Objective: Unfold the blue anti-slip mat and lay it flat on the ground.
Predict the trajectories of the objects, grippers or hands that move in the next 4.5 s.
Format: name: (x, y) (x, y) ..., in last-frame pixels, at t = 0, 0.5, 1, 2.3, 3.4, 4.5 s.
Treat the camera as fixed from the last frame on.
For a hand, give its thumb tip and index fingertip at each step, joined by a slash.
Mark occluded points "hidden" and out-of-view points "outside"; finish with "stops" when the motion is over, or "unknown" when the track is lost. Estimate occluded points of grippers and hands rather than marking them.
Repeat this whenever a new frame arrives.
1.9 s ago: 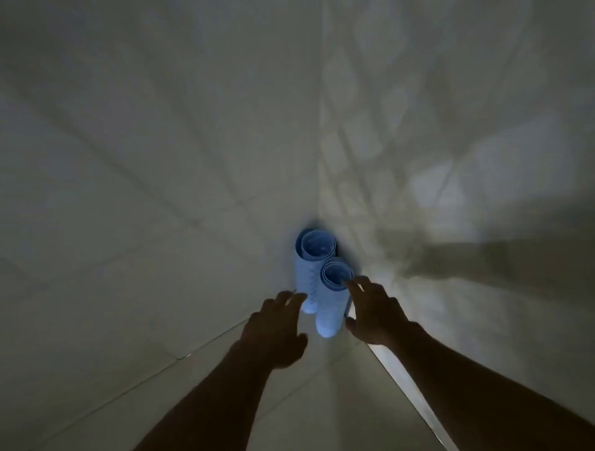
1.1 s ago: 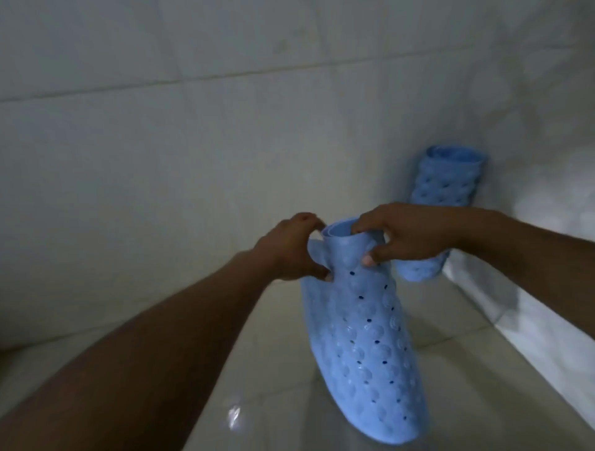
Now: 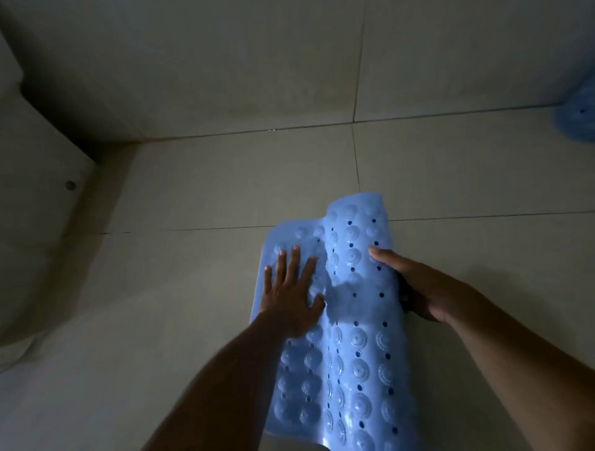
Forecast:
blue anti-slip mat: (342, 330) (367, 335) (398, 294) (406, 283) (402, 276) (402, 276)
left hand: (321, 292)/(311, 254) (324, 290)/(307, 255) (315, 263)/(296, 234) (360, 288)/(327, 246) (418, 227)/(395, 194) (297, 226)/(286, 202)
right hand: (370, 248)/(356, 264) (370, 258)/(358, 273) (456, 214)/(496, 209) (464, 285)/(504, 255) (468, 219)/(478, 196) (327, 226)/(329, 209)

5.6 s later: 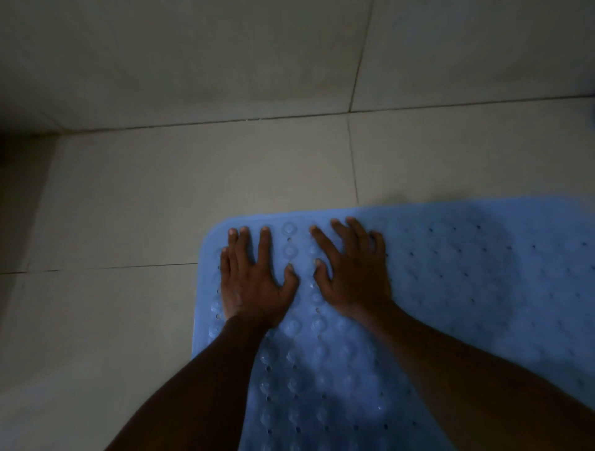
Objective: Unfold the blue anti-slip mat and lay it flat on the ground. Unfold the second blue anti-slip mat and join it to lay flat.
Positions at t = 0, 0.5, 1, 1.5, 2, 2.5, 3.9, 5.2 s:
left hand: (289, 267)/(261, 228) (432, 336)/(405, 294) (529, 316)/(499, 266) (530, 314)/(486, 263) (510, 301)/(487, 256) (342, 358)/(317, 305) (297, 371)/(264, 323) outside
right hand: (321, 263)/(319, 230) (487, 331)/(486, 293) (545, 301)/(557, 263) (545, 306)/(548, 261) (545, 306)/(545, 262) (409, 361)/(411, 316) (332, 378)/(325, 331) outside

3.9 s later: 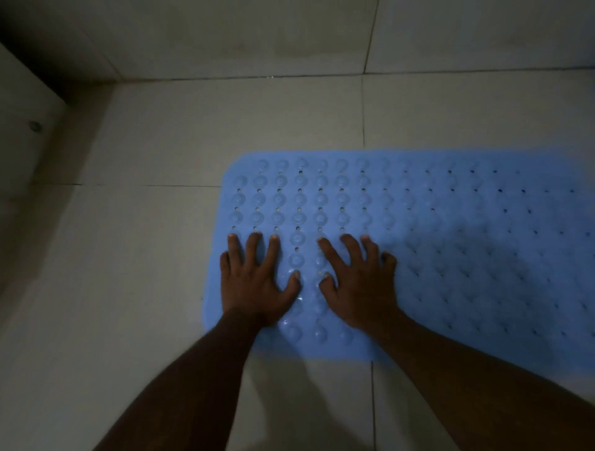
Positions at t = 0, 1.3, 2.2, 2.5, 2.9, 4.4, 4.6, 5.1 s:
blue anti-slip mat: hidden outside (429, 150) (305, 235) (334, 302) (356, 390) (354, 382) (369, 386)
left hand: (296, 276)/(272, 240) outside outside/(578, 97) (443, 229)/(383, 205) (354, 332)/(312, 308) outside/(199, 449) outside/(229, 441) outside/(230, 445)
right hand: (326, 284)/(324, 249) outside outside (463, 163)/(414, 213) (383, 300)/(360, 298) outside/(529, 449) outside outside

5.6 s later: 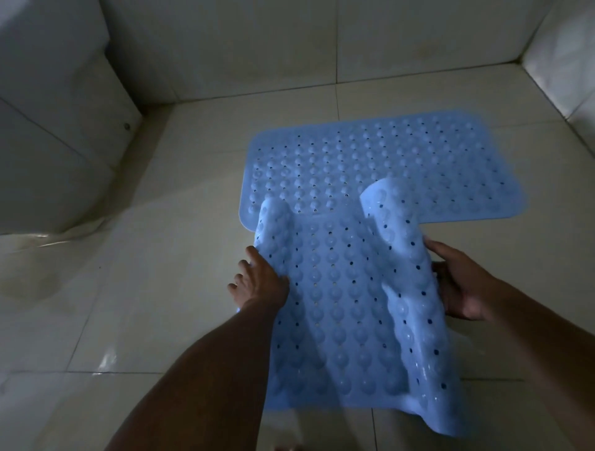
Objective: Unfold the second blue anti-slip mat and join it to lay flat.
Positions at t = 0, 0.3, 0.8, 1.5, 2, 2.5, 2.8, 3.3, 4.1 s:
blue anti-slip mat: (353, 302) (363, 306) (402, 306) (398, 307) (398, 325) (397, 326) (399, 321) (404, 317) (387, 313)
left hand: (286, 278)/(253, 255) (287, 276)/(259, 252) (306, 292)/(264, 256) (326, 319)/(313, 267) (331, 332)/(311, 293) (329, 315)/(306, 271) (329, 310)/(306, 265) (315, 286)/(289, 255) (299, 271)/(295, 245)
right hand: (414, 240)/(407, 270) (434, 237)/(432, 245) (433, 293)/(462, 267) (407, 285)/(423, 256) (412, 308)/(429, 288) (401, 290)/(419, 260) (399, 285)/(417, 255) (396, 285)/(408, 257) (328, 260)/(326, 238)

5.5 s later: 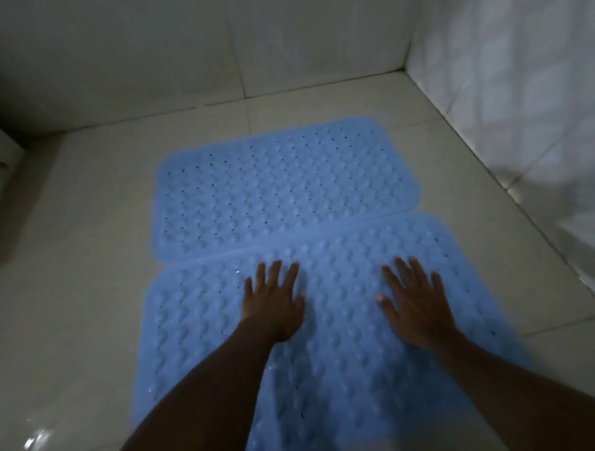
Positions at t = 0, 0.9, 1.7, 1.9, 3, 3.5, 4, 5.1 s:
left hand: (302, 290)/(294, 258) (374, 266)/(353, 238) (375, 261)/(354, 235) (384, 306)/(363, 274) (384, 348)/(346, 316) (386, 352)/(346, 318) (241, 392)/(217, 355) (203, 390)/(180, 357)
right hand: (383, 299)/(389, 276) (393, 255)/(392, 228) (392, 254)/(395, 231) (405, 301)/(408, 273) (408, 323)/(410, 298) (409, 326)/(410, 296) (300, 375)/(300, 333) (222, 385)/(208, 346)

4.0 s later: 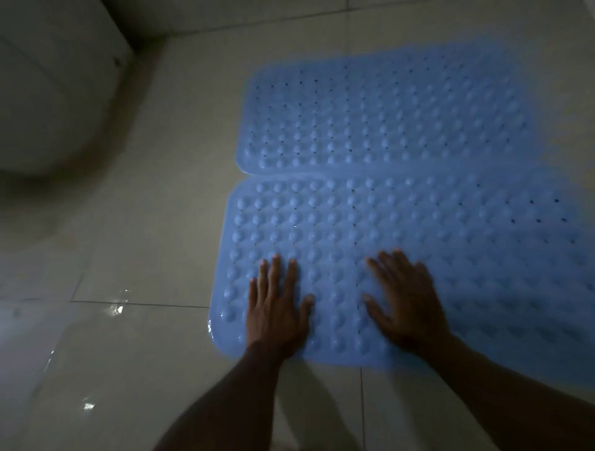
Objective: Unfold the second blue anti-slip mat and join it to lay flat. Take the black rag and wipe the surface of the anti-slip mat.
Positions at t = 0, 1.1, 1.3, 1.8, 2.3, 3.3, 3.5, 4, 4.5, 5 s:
left hand: (308, 295)/(290, 260) (272, 287)/(255, 255) (272, 287)/(256, 255) (321, 212)/(303, 172) unknown
right hand: (367, 295)/(372, 260) (289, 287)/(281, 252) (287, 287)/(280, 254) (381, 208)/(373, 175) unknown

